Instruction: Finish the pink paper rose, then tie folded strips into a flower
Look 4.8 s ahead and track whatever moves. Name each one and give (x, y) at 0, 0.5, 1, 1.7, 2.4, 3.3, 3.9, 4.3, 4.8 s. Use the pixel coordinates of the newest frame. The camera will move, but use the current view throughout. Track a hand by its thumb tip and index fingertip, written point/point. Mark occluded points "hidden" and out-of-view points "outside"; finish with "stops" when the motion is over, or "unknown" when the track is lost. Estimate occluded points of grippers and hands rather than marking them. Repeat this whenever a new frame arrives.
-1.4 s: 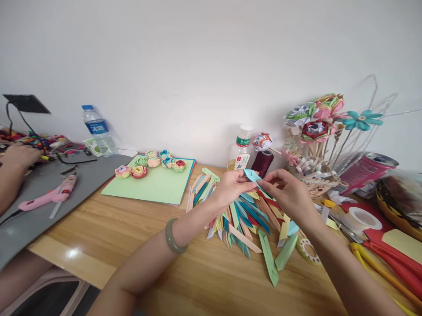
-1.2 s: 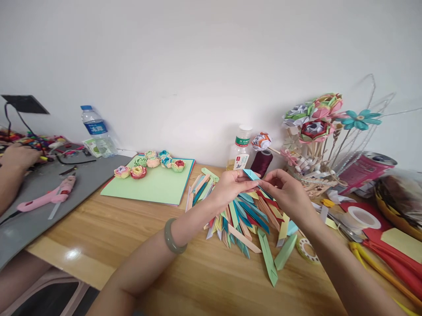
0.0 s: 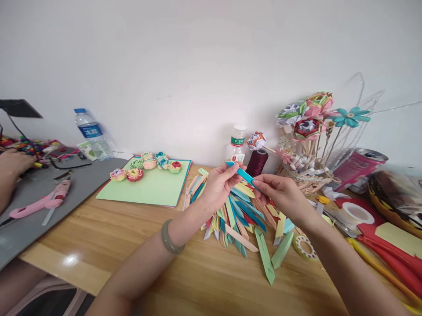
stack of teal and white folded paper strips: (242, 174) (246, 170) (244, 169) (235, 164) (235, 168) (235, 183) (238, 181) stops
white folded paper strip: hidden hidden hidden hidden hidden hidden (220, 180) (239, 181) hidden
left hand: (239, 166)/(240, 165) (253, 177)/(259, 172) (251, 173)/(254, 170) (238, 163)/(239, 162) (239, 170)/(242, 171) (201, 195)/(200, 199) (219, 176)/(217, 181) (238, 178)/(237, 183) (245, 182)/(244, 184)
right hand: (251, 180)/(256, 194) (254, 182)/(254, 194) (252, 186)/(255, 194) (246, 193)/(249, 201) (236, 201)/(223, 187) (235, 192)/(230, 194) (236, 188)/(238, 189) (242, 187)/(238, 190) (254, 194)/(244, 188)

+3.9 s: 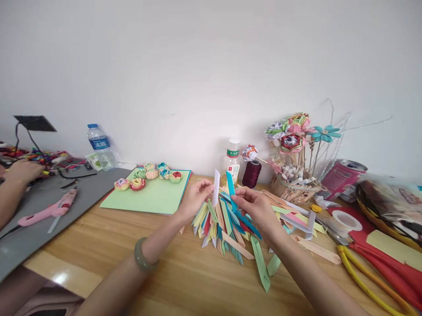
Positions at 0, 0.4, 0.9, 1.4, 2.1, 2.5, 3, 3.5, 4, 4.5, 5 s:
stack of teal and white folded paper strips: (231, 189) (236, 186) (235, 188) (231, 184) (233, 184) (232, 186) (230, 188) (228, 184) stops
white folded paper strip: (216, 188) (233, 189) hidden hidden hidden hidden hidden hidden hidden hidden hidden
left hand: (215, 185)/(213, 190) (232, 186)/(232, 191) (238, 190)/(238, 192) (234, 188)/(232, 183) (227, 181)/(223, 178) (233, 189)/(231, 184) (233, 188)/(233, 186) (222, 176)/(222, 173) (235, 187)/(236, 189) (234, 186)/(238, 187) (234, 186)/(239, 185)
right hand: (230, 195)/(232, 197) (236, 194)/(232, 197) (247, 201)/(239, 196) (242, 192)/(238, 195) (247, 191)/(246, 191) (241, 194)/(236, 189) (239, 196)/(237, 206) (238, 197)/(242, 209) (234, 195)/(239, 209) (236, 196)/(241, 209) (235, 196)/(235, 205)

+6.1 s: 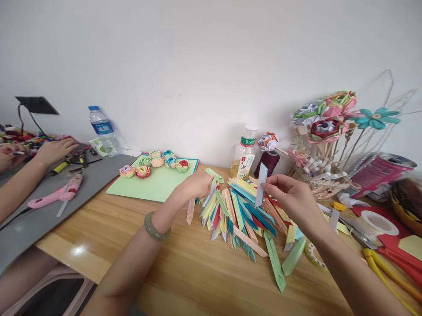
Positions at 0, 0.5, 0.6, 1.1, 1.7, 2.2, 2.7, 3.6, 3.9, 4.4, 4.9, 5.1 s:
stack of teal and white folded paper strips: (261, 184) (258, 187) (258, 187) (255, 187) (252, 189) (242, 178) (241, 177) (240, 182) (245, 184) (246, 184) (243, 183) (241, 183)
white folded paper strip: hidden (210, 187) (210, 185) (249, 187) (251, 190) hidden hidden hidden hidden (251, 187) (256, 172) (246, 180)
left hand: (205, 192)/(205, 197) (207, 188)/(206, 191) (209, 185)/(205, 189) (252, 190)/(249, 191) (255, 193)/(253, 195) (251, 184)/(249, 185) (251, 181)/(251, 180) (241, 181)/(249, 173) (245, 182)/(249, 172) (244, 180)/(249, 167) (244, 183)/(247, 180) (244, 182)/(246, 180)
right hand: (263, 184)/(265, 191) (260, 186)/(262, 192) (259, 186)/(262, 193) (254, 185)/(258, 192) (254, 187)/(255, 191) (252, 188)/(248, 185) (255, 188)/(248, 182) (257, 191)/(260, 198) (256, 184)/(256, 192) (258, 187)/(249, 187) (268, 180)/(267, 181) (255, 186)/(254, 189)

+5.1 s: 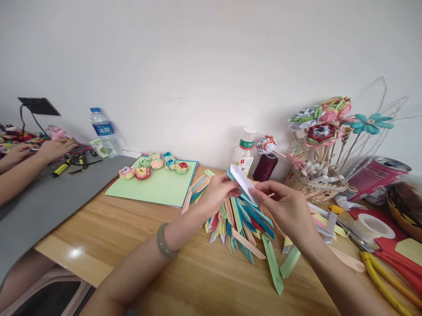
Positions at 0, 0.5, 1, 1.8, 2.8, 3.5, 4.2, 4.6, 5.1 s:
stack of teal and white folded paper strips: (240, 185) (248, 183) (253, 190) (246, 193) (222, 190) (193, 238) (206, 243) (201, 269) (202, 269)
stack of teal and white folded paper strips: hidden hidden hidden hidden hidden hidden (228, 201) (243, 191) (237, 188)
left hand: (242, 184)/(245, 182) (251, 186)/(252, 188) (259, 193)/(262, 193) (256, 184)/(257, 189) (230, 192)/(229, 197) (192, 245)/(195, 241) (203, 249)/(207, 247) (214, 241)/(210, 250) (242, 182)/(245, 186)
right hand: (254, 188)/(252, 191) (256, 188)/(259, 190) (250, 200)/(250, 199) (238, 221)/(244, 170) (255, 200)/(254, 199) (222, 225)/(223, 230) (234, 201)/(231, 203) (256, 186)/(255, 186) (248, 210)/(237, 210)

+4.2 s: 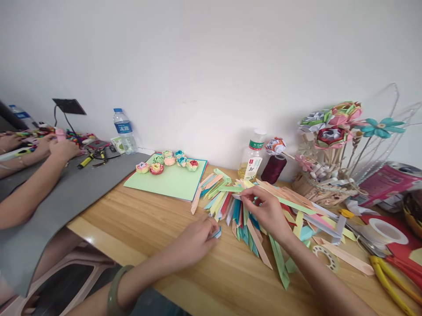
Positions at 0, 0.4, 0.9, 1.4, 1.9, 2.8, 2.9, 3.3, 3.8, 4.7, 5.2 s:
stack of teal and white folded paper strips: (215, 234) (212, 255) stops
stack of teal and white folded paper strips: (237, 197) (252, 187) (246, 183) (227, 180) (238, 183) (253, 192) (252, 191) (249, 190) (237, 183) (248, 189) (249, 190)
left hand: (213, 239)/(216, 237) (224, 231)/(219, 239) (251, 178)/(254, 182) (233, 165)/(235, 173) (244, 176)/(249, 180) (255, 187)/(261, 180) (256, 188)/(263, 179) (254, 184)/(260, 186) (241, 176)/(245, 179) (255, 186)/(257, 179) (257, 187)/(262, 183)
right hand: (243, 197)/(240, 198) (265, 182)/(263, 183) (257, 204)/(246, 204) (274, 213)/(272, 220) (275, 205)/(279, 215) (262, 199)/(262, 207) (259, 198)/(260, 206) (256, 194)/(248, 198) (276, 211)/(278, 219) (256, 199)/(256, 206) (256, 199)/(248, 203)

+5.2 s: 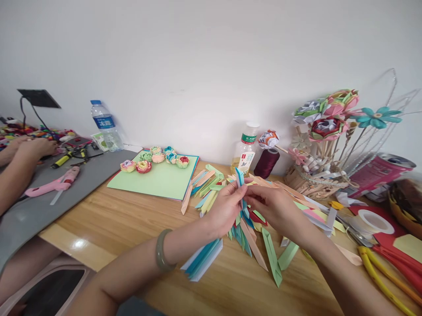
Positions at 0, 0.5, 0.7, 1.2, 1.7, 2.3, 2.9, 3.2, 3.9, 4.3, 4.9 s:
stack of teal and white folded paper strips: (241, 187) (220, 170) (212, 164) (203, 156) (199, 154) (240, 183) (241, 183) (238, 183) (267, 260) outside outside
left hand: (250, 184)/(254, 179) (223, 163)/(229, 162) (215, 156)/(221, 155) (205, 148)/(210, 147) (200, 144)/(206, 143) (242, 176)/(252, 177) (241, 173)/(254, 173) (248, 177)/(256, 182) (273, 266)/(272, 289) (290, 310)/outside outside
right hand: (248, 196)/(240, 201) (271, 188)/(269, 193) (266, 191)/(263, 195) (211, 215)/(210, 221) (205, 205)/(203, 209) (250, 205)/(245, 202) (254, 206)/(247, 208) (261, 206)/(251, 208) (275, 242)/(262, 215) outside/(277, 253) outside/(262, 281)

